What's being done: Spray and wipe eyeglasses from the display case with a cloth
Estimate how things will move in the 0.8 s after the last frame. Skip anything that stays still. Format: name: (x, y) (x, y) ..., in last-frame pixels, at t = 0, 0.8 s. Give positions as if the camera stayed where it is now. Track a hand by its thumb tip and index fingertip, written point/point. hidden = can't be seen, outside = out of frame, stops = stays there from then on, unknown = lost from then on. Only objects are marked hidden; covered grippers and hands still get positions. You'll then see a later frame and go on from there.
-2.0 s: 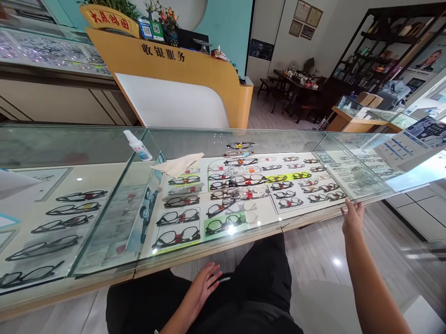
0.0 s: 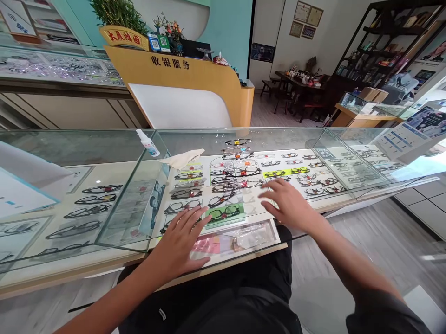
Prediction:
right hand: (261, 205)/(259, 205) (236, 147)/(236, 142)

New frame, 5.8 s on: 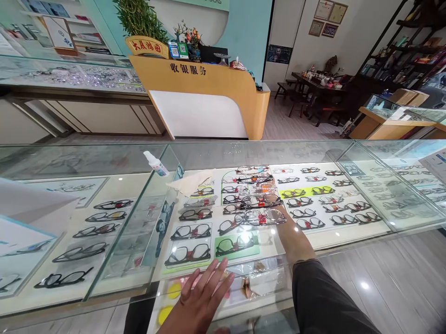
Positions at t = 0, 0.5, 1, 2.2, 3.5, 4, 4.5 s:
thin-framed eyeglasses: (252, 170) (252, 170) (252, 170) (244, 195) hidden hidden (258, 190)
left hand: (210, 318)/(232, 276) outside/(235, 274) (215, 319)/(236, 280) (216, 283)/(221, 261) (212, 287)/(220, 264) stops

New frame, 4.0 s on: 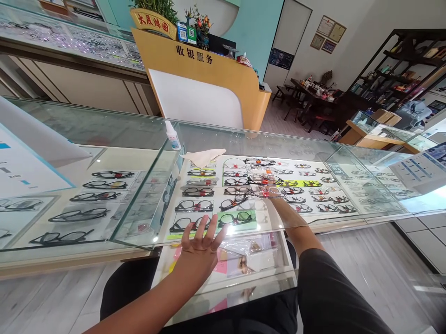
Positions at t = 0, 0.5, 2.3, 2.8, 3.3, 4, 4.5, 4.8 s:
dark eyeglasses with orange tag: (259, 162) (259, 162) (259, 279) (273, 198) (264, 199) hidden hidden hidden

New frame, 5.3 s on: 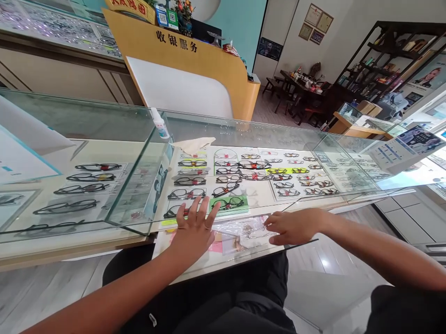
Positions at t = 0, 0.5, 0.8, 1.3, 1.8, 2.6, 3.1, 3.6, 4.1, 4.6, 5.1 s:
black round eyeglasses with red tag: (254, 165) (254, 165) (254, 165) (254, 165) (254, 165) (256, 170) (266, 232) (264, 211) (259, 196) stops
brown eyeglasses with red tag: (254, 176) (254, 176) (254, 176) (254, 176) (254, 176) (257, 177) (267, 239) (265, 216) (259, 204) stops
right hand: (268, 243)/(271, 245) (261, 204)/(261, 194) (257, 199)/(257, 191) (252, 211)/(253, 206) (257, 178)/(256, 177) (259, 176)/(258, 176) (278, 235)/(276, 233) (268, 216)/(269, 216) (262, 204)/(262, 202) (262, 205)/(263, 201) (247, 189)/(250, 183)

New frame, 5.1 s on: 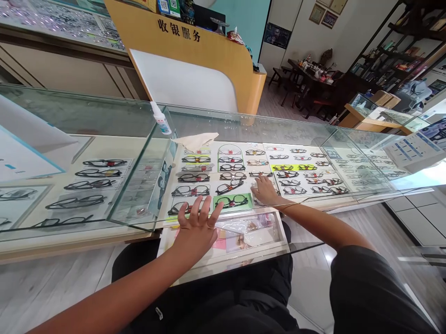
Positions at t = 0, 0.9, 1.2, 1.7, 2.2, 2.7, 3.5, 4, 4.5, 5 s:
right hand: (251, 186)/(254, 179) (257, 175)/(261, 172) (258, 175)/(261, 172) (251, 171)/(255, 168) (255, 167)/(259, 165) (258, 170)/(261, 167) (246, 193)/(245, 190) (257, 195)/(257, 190) (256, 190)/(256, 187) (269, 192)/(268, 192)

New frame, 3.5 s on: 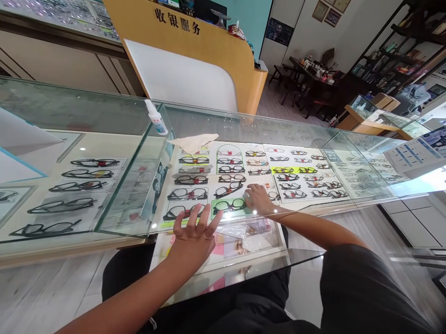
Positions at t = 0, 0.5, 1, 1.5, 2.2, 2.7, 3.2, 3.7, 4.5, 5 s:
right hand: (246, 197)/(245, 194) (258, 199)/(257, 194) (256, 194)/(256, 191) (270, 196)/(268, 195) (265, 200)/(266, 197) (268, 204)/(269, 205) (264, 201)/(264, 198) (265, 202)/(265, 199) (263, 205)/(263, 202) (232, 208)/(232, 207)

